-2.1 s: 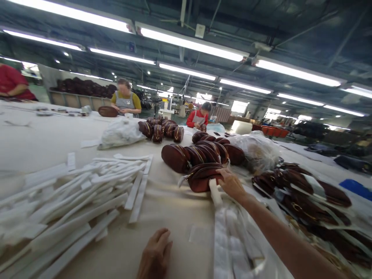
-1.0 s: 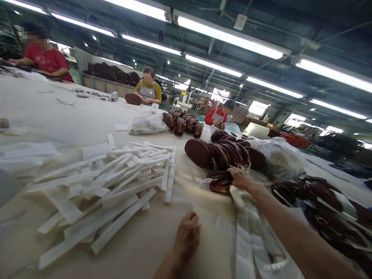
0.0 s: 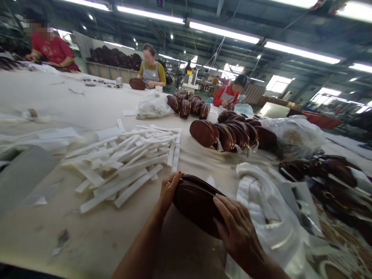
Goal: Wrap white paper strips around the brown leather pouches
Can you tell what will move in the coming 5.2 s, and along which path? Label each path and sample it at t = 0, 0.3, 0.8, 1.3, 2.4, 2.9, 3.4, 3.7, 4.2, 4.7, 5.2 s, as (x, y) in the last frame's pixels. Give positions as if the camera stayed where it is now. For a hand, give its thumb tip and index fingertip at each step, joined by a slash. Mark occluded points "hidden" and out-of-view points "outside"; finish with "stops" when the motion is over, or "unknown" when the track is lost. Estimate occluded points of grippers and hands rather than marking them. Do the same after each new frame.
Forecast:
brown leather pouch: (199, 204) (207, 215) (214, 216) (207, 218) (206, 216) (203, 217) (194, 219) (194, 219) (184, 217) (186, 223) (193, 224)
narrow white foam strip: hidden hidden hidden hidden hidden hidden hidden hidden (155, 141) (186, 201) (197, 206)
left hand: (180, 172)/(185, 177) (186, 204)/(187, 194) (204, 204)/(204, 202) (207, 198)/(205, 196) (207, 205)/(195, 194) (194, 200)/(188, 190) (188, 213)/(187, 208) (188, 216)/(186, 207) (187, 213)/(189, 206) (188, 222)/(193, 215) (188, 218)/(197, 208)
right hand: (222, 214)/(215, 197) (224, 217)/(220, 204) (224, 211)/(226, 198) (220, 219)/(214, 213) (214, 221)/(202, 210) unknown

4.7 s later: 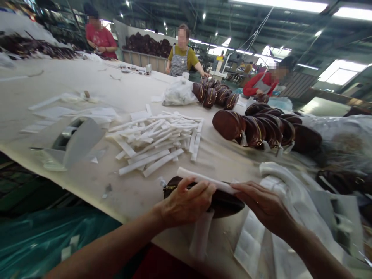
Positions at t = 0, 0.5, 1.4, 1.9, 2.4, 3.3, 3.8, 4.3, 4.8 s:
brown leather pouch: (205, 200) (211, 202) (212, 200) (216, 200) (209, 195) (213, 197) (213, 197) (211, 199) (213, 204)
narrow white foam strip: (206, 181) (216, 188) (219, 182) (226, 187) (217, 184) (220, 186) (219, 186) (217, 187) (219, 191)
thin white paper strip: hidden hidden hidden (261, 228) (261, 228) (258, 224) (253, 225) (249, 222) (206, 165)
left hand: (206, 199)/(211, 195) (207, 197)/(216, 190) (214, 186)/(209, 184) (215, 189)/(211, 188) (207, 187)/(206, 186) (211, 188)/(209, 186) (212, 188)/(209, 187) (209, 189)/(207, 188) (205, 196)/(204, 173)
right hand: (240, 194)/(229, 187) (243, 194)/(230, 190) (231, 196)/(229, 184) (281, 217)/(276, 213) outside (269, 199)/(266, 202) (259, 193)/(257, 198) (241, 173)/(244, 178) (214, 177)/(211, 181)

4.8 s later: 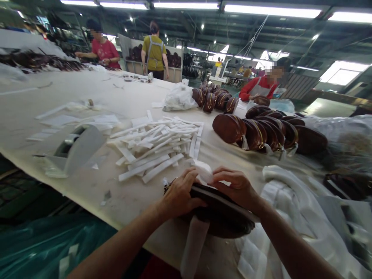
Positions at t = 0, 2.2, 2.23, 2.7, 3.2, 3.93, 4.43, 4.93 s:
brown leather pouch: (212, 211) (222, 218) (221, 218) (216, 208) (212, 201) (213, 204) stops
thin white paper strip: (203, 170) (245, 166) (245, 165) outside (209, 271) (214, 183) (219, 173) (213, 184)
left hand: (204, 202)/(202, 178) (218, 190)/(215, 179) (218, 190)/(215, 179) (219, 185)/(215, 177) (216, 185)/(214, 180) (211, 184)/(211, 180) (211, 184)/(208, 179) unknown
right hand: (212, 182)/(209, 186) (238, 256)/(221, 245) (236, 258)/(221, 246) (217, 266)/(207, 264) outside (212, 173)/(212, 164) (214, 172)/(217, 168) (217, 184)/(213, 185)

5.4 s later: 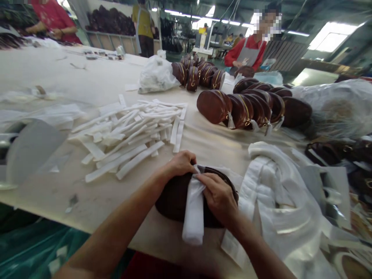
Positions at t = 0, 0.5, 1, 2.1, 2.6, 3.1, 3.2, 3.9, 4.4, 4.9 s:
brown leather pouch: (196, 198) (196, 197) (193, 200) (195, 194) (197, 194) (199, 194) (199, 196) (198, 191) stops
thin white paper strip: (196, 186) (197, 184) (197, 187) (204, 188) (202, 187) (201, 186) (201, 187) (200, 184) stops
wide white foam strip: hidden hidden hidden hidden outside outside (249, 274) (216, 215) (208, 216) (208, 213)
left hand: (195, 174)/(195, 172) (194, 174)/(194, 172) (188, 199)/(201, 197) unknown
right hand: (204, 186)/(194, 179) (198, 191)/(193, 188) (203, 200)/(194, 196) (213, 243)/(203, 222) outside outside (269, 272)/(258, 277) (205, 220)/(206, 217) (201, 216)/(199, 210) (197, 215)/(195, 215)

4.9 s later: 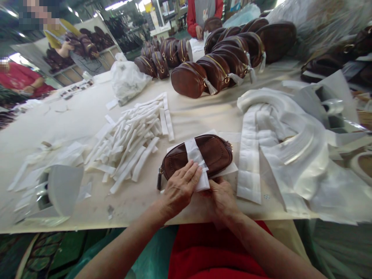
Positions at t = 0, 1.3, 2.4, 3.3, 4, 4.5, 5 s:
thin white paper strip: (195, 153) (194, 159) (198, 165) (205, 192) (193, 158) (189, 147) (190, 148)
wide white foam strip: (215, 174) (170, 190) stops
left hand: (193, 182)/(202, 170) (196, 188)/(202, 176) (201, 183)/(205, 177) (201, 182)/(204, 177) (199, 189)/(201, 183) (197, 165)/(198, 159) (200, 166)/(199, 153)
right hand: (203, 179)/(203, 180) (208, 184)/(201, 176) (227, 215)/(209, 208) (233, 236)/(220, 238) (194, 147)/(191, 153) (190, 150)/(194, 155) (191, 145)/(196, 153)

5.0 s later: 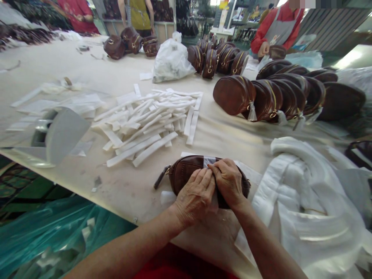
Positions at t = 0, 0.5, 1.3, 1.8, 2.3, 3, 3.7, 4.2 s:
thin white paper strip: (209, 165) (211, 176) (214, 177) (217, 179) (212, 177) (210, 172) (209, 170) (209, 168)
left hand: (212, 190)/(216, 175) (213, 188)/(215, 174) (211, 191)/(217, 176) (216, 194)/(218, 176) (213, 187)/(215, 175) (211, 189)/(215, 173) (212, 190)/(214, 174) (210, 191)/(212, 187)
right hand: (212, 163)/(212, 173) (252, 176)/(253, 170) unknown

